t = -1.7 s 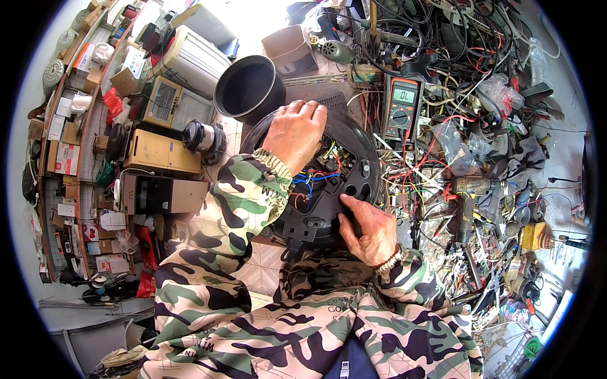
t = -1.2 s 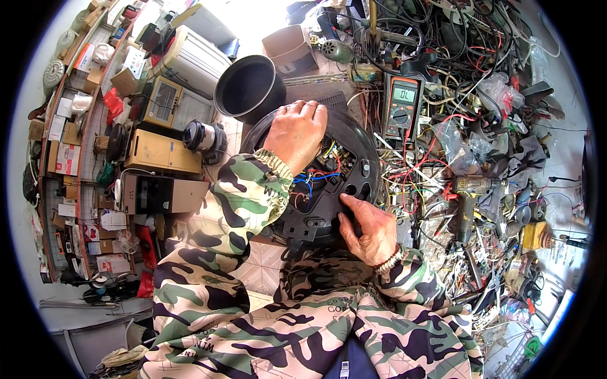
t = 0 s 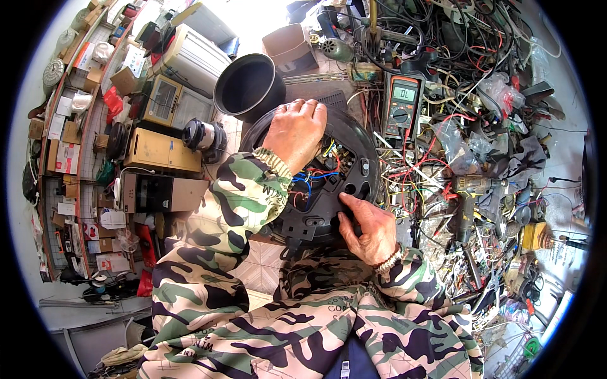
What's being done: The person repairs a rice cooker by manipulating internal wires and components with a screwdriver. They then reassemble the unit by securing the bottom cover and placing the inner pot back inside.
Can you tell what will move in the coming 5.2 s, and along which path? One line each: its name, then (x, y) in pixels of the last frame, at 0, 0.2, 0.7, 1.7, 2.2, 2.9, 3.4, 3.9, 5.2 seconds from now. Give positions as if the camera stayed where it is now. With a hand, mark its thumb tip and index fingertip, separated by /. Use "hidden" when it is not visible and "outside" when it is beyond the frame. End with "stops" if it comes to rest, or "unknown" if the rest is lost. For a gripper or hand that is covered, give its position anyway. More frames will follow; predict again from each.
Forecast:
black rice cooker body: (310, 177) (310, 177) (311, 177) (312, 178) (312, 177) (315, 176) (315, 176) (315, 176) (309, 202)
left hand: (314, 141)/(319, 105) (315, 141)/(318, 105) (314, 140)/(319, 105) (316, 141)/(320, 106) (314, 142)/(320, 104) (247, 190)/(248, 177) (239, 183)/(240, 165) (285, 182)/(278, 152) (270, 228)/(261, 220)

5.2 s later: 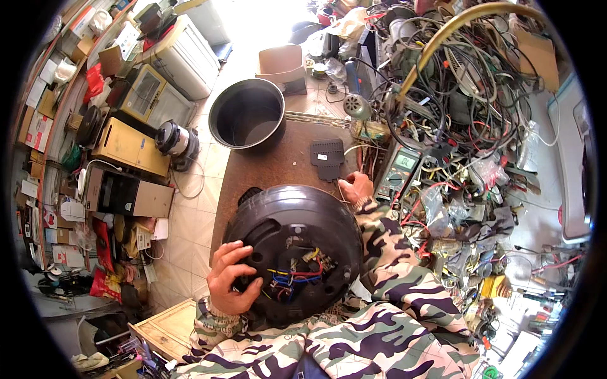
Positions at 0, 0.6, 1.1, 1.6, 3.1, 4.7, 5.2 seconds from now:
black vented bottom cover: (327, 157) (326, 156) (381, 234) (284, 308) (256, 313) (276, 303) (276, 298)
left hand: (258, 279)/(251, 272) (260, 282)/(255, 275) (262, 268)/(258, 266) (265, 267)/(262, 261) (275, 294)/(262, 262) (269, 285)/(269, 263) (266, 278)/(276, 255)
right hand: (337, 182)/(348, 179) (334, 173)/(342, 177) (404, 247)/(416, 235) (327, 304)/(331, 294) (289, 309)/(307, 288) (294, 306)/(312, 279) (299, 303)/(330, 271)

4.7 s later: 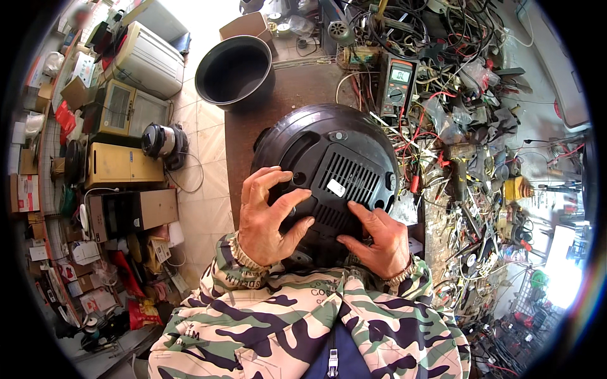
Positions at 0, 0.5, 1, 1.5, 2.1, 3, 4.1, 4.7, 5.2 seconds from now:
black rice cooker body: (324, 178) (326, 177) (323, 174) (320, 174) (317, 178) (320, 176) (321, 170) (328, 169) (339, 177)
black vented bottom cover: (344, 190) (342, 187) (345, 185) (350, 184) (358, 188) (361, 193) (351, 186) (342, 185) (338, 185)
left hand: (310, 221)/(303, 194) (305, 214)/(308, 181) (304, 218)/(312, 193) (311, 221)/(313, 196) (323, 231)/(322, 197) (319, 229)/(320, 195) (311, 219)/(313, 190) (307, 216)/(326, 194) (327, 207)/(330, 185)
right hand: (342, 240)/(352, 200) (345, 235)/(367, 187) (345, 231)/(355, 187) (348, 228)/(360, 188) (353, 239)/(386, 200) (357, 242)/(392, 205) (349, 228)/(374, 192) (340, 227)/(370, 197) (322, 241)/(356, 205)

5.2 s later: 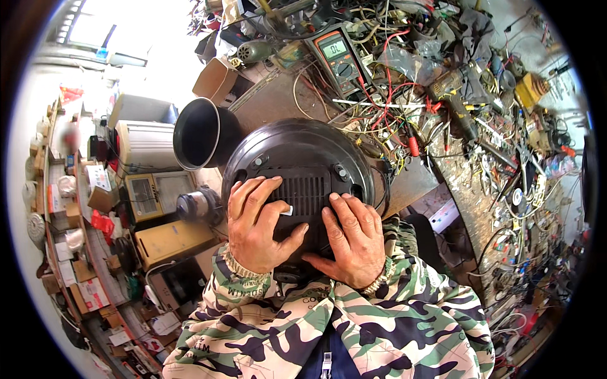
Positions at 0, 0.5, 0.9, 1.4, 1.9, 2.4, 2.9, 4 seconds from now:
black vented bottom cover: (300, 201) (300, 203) (304, 205) (309, 204) stops
left hand: (299, 225)/(285, 206) (298, 222)/(294, 191) (301, 222)/(295, 195) (299, 223)/(296, 198) (287, 223)/(287, 196) (290, 250)/(288, 198) (294, 258)/(290, 208) (307, 257)/(284, 215)
right hand: (313, 256)/(326, 212) (311, 259)/(323, 224) (313, 260)/(317, 222) (321, 259)/(317, 220) (328, 252)/(319, 217) (334, 251)/(326, 215) (331, 252)/(327, 217) (336, 253)/(321, 221)

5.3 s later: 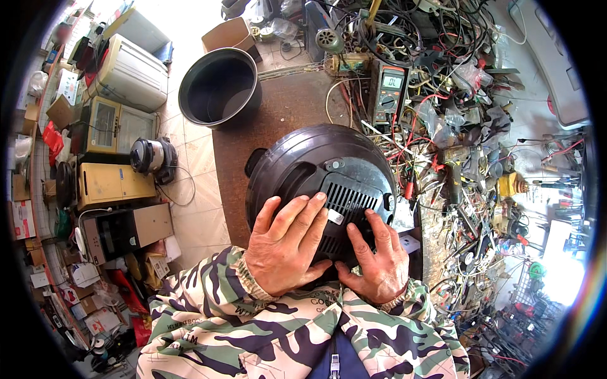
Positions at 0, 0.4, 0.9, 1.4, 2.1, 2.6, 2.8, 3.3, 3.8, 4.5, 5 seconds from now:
black rice cooker body: (322, 197) (321, 197) (316, 197) (306, 196) (308, 197) (313, 197) (313, 197) (311, 198) (314, 199) (313, 202) (309, 202)
left hand: (323, 262)/(323, 213) (324, 260)/(325, 212) (323, 259)/(323, 238) (322, 253)/(322, 237) (315, 255)/(316, 225) (323, 261)/(322, 234) (323, 264)/(323, 237) (320, 261)/(319, 236) (315, 265)/(316, 242) stops
right hand: (343, 263)/(350, 225) (343, 262)/(350, 221) (344, 263)/(330, 217) (341, 254)/(330, 201) (342, 255)/(344, 204) (340, 255)/(349, 205) (338, 254)/(347, 206) (339, 252)/(345, 204) (337, 252)/(348, 206) (329, 252)/(339, 208) (333, 248)/(333, 202)

